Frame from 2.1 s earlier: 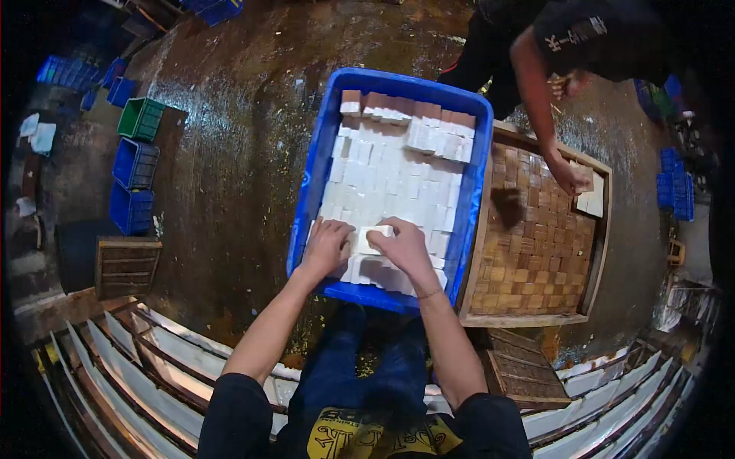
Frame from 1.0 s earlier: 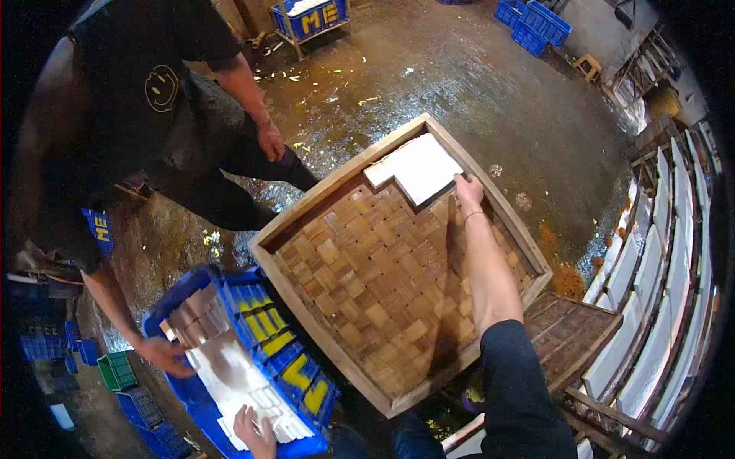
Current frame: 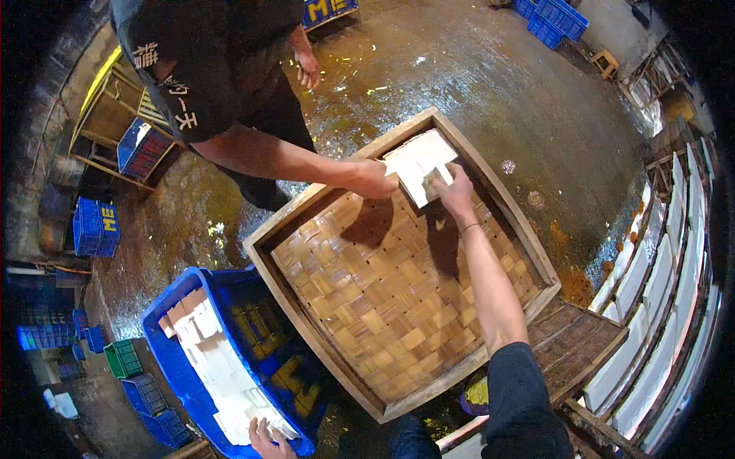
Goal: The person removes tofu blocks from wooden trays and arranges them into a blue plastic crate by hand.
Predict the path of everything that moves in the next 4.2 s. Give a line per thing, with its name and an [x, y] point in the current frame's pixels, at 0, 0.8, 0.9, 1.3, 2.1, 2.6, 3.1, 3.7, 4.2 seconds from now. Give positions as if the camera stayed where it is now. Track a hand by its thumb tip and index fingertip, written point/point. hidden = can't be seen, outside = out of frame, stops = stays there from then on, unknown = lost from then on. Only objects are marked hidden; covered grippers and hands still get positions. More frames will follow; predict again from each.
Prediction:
stack of white tofu blocks: [438, 178] [387, 277] [317, 368] [241, 413] [269, 399] hidden hidden hidden hidden
left hand: [275, 428]/[262, 419] [273, 433]/[261, 424] [270, 434]/[258, 425] [244, 421]/[237, 409] [268, 417]/[261, 407] [296, 415]/[268, 402] [301, 410]/[272, 404] stops
right hand: [434, 177]/[447, 166] [379, 280]/[380, 258] [308, 378]/[305, 347] [226, 418]/[238, 409] [333, 358]/[337, 345] [451, 160]/[458, 168] [438, 154]/[446, 149] [433, 136]/[435, 123] [408, 140]/[422, 129]

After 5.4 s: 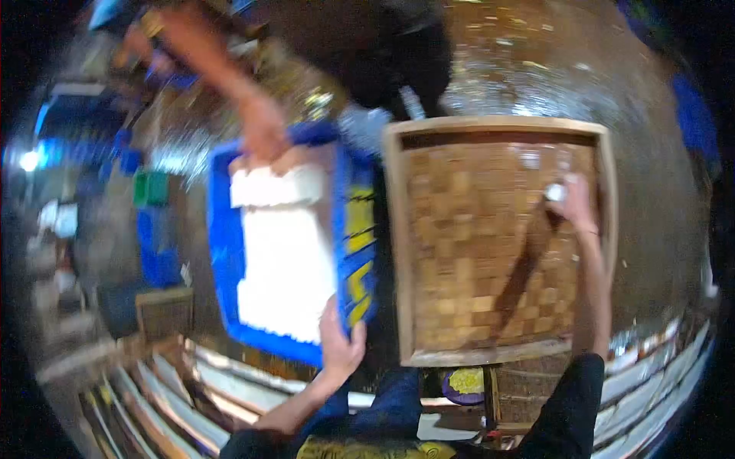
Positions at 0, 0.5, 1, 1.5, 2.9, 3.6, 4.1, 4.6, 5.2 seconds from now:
stack of white tofu blocks: [557, 193] [305, 324] [311, 304] [322, 312] hidden hidden hidden hidden hidden
stack of white tofu blocks: hidden hidden hidden hidden [569, 313] [577, 316] [562, 321] [543, 325] [455, 353]
left hand: [358, 326]/[335, 299] [308, 316]/[295, 299] [302, 314]/[310, 293] [309, 317]/[322, 297] [358, 340]/[338, 316] [355, 341]/[337, 318] unknown
right hand: [549, 200]/[558, 176] [296, 330]/[298, 302] [304, 311]/[331, 303] [293, 333]/[302, 309] [565, 330]/[572, 324] [571, 316]/[580, 314] [557, 321]/[568, 312] [536, 328]/[556, 316] [528, 322]/[542, 318]

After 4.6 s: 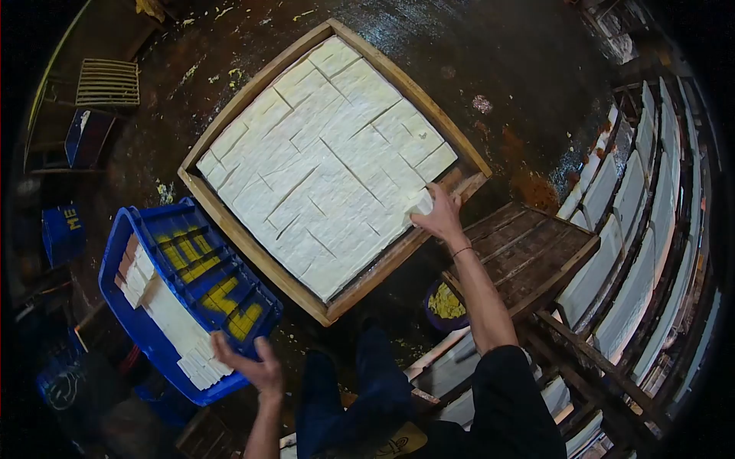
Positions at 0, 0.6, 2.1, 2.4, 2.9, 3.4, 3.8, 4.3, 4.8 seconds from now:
stack of white tofu blocks: [420, 205] [334, 298] [190, 395] [170, 358] [180, 347] stops
small stack of white tofu blocks: [397, 220] [404, 212] [199, 325] hidden hidden hidden hidden hidden hidden
tall stack of white tofu blocks: hidden hidden hidden hidden hidden [364, 246] [366, 249] [346, 274] [332, 285]
left hand: [259, 339]/[224, 329] [315, 291]/[326, 275] [168, 402]/[167, 390] [150, 375]/[159, 360] [175, 336]/[177, 331] [186, 342]/[177, 331] [210, 363]/[195, 353] [210, 363]/[196, 354] [272, 365]/[263, 350]
right hand: [412, 214]/[429, 187] [405, 216]/[417, 201] [157, 359]/[164, 338] [156, 384]/[156, 368] [156, 348]/[164, 329] [364, 248]/[380, 233] [358, 256]/[368, 242] [336, 278]/[351, 254] [328, 298]/[342, 264]

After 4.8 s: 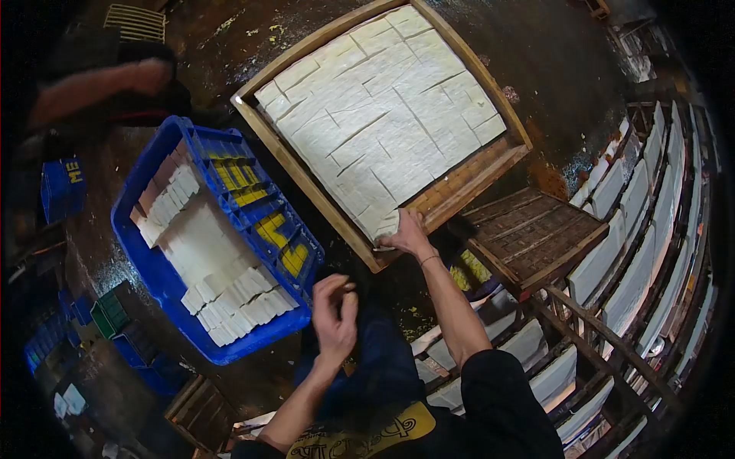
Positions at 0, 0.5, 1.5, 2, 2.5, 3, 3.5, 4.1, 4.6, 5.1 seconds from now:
tall stack of white tofu blocks: [388, 228] [362, 285] [401, 223] [366, 245] [341, 225] [201, 304] [213, 263] [231, 269] stops
white tofu block: hidden [491, 129] [491, 129] [495, 127] [345, 281] [205, 299] [215, 255] hidden hidden hidden
stack of white tofu blocks: hidden hidden hidden hidden hidden hidden hidden [423, 153] [487, 128] [474, 140]
left hand: [350, 296]/[341, 279] [343, 268]/[359, 257] [383, 210]/[395, 191] [341, 240]/[361, 214] [315, 233]/[330, 200] [158, 285]/[195, 263] [187, 259]/[210, 262] [245, 261]/[231, 245] [247, 266]/[232, 250] [236, 256]/[216, 245]
right hand: [384, 241]/[400, 208] [379, 233]/[392, 217] [448, 177]/[446, 171] [489, 121]/[502, 122] [355, 290]/[341, 246] [185, 320]/[182, 293] [200, 274]/[224, 246] [298, 238]/[311, 220] [478, 129]/[489, 125] [461, 146]/[474, 134]

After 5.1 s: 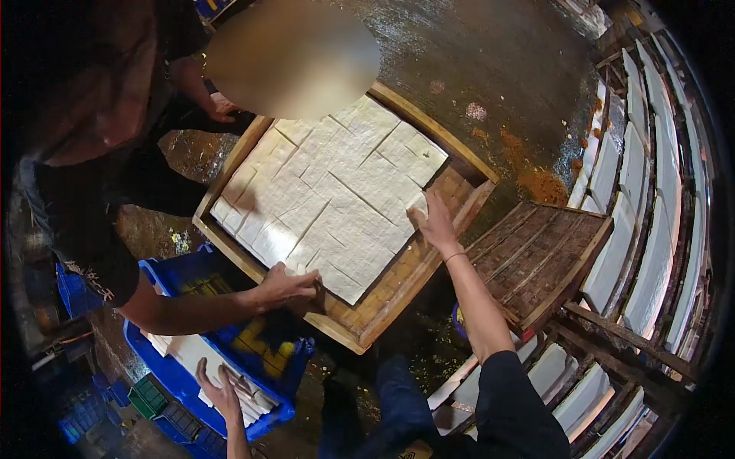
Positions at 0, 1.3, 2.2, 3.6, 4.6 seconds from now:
stack of white tofu blocks: [419, 207] [334, 332] [219, 455] [165, 406] hidden
small stack of white tofu blocks: [396, 232] [392, 241] [261, 395] [177, 390] hidden
left hand: [222, 369]/[206, 360] [319, 319]/[333, 311] [234, 432]/[241, 412] [180, 388]/[178, 383] [257, 399]/[237, 399]
right hand: [413, 211]/[425, 193] [388, 241]/[395, 230] [259, 393]/[253, 371] [168, 383]/[176, 370] [424, 153]/[439, 148]

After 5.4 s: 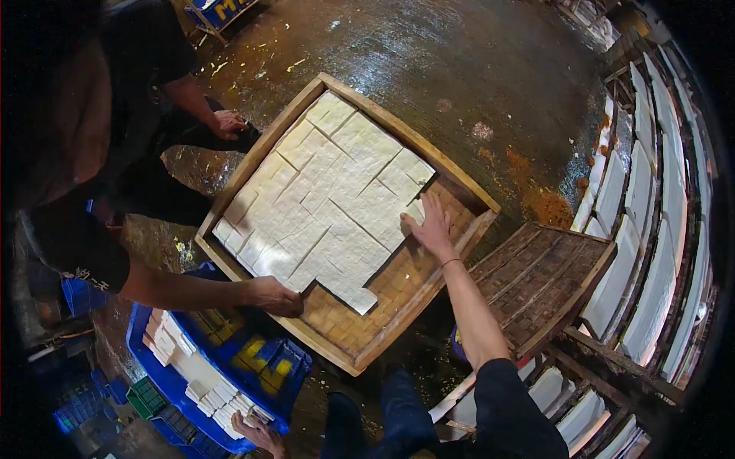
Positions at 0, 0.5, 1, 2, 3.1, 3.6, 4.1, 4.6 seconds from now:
tall stack of white tofu blocks: [413, 213] [400, 229] [388, 248] [338, 368] [204, 409] [208, 375] stops
left hand: [250, 414]/[236, 413] [250, 416]/[239, 414] [252, 418]/[239, 417] [314, 366]/[333, 349] [176, 413]/[185, 399] [217, 431]/[205, 419] outside outside
right hand: [407, 215]/[421, 196] [396, 231]/[414, 206] [382, 253]/[400, 222] [368, 263]/[377, 246] [185, 428]/[184, 412] [180, 396]/[194, 374] [384, 440]/[383, 425] [347, 437]/[349, 423]

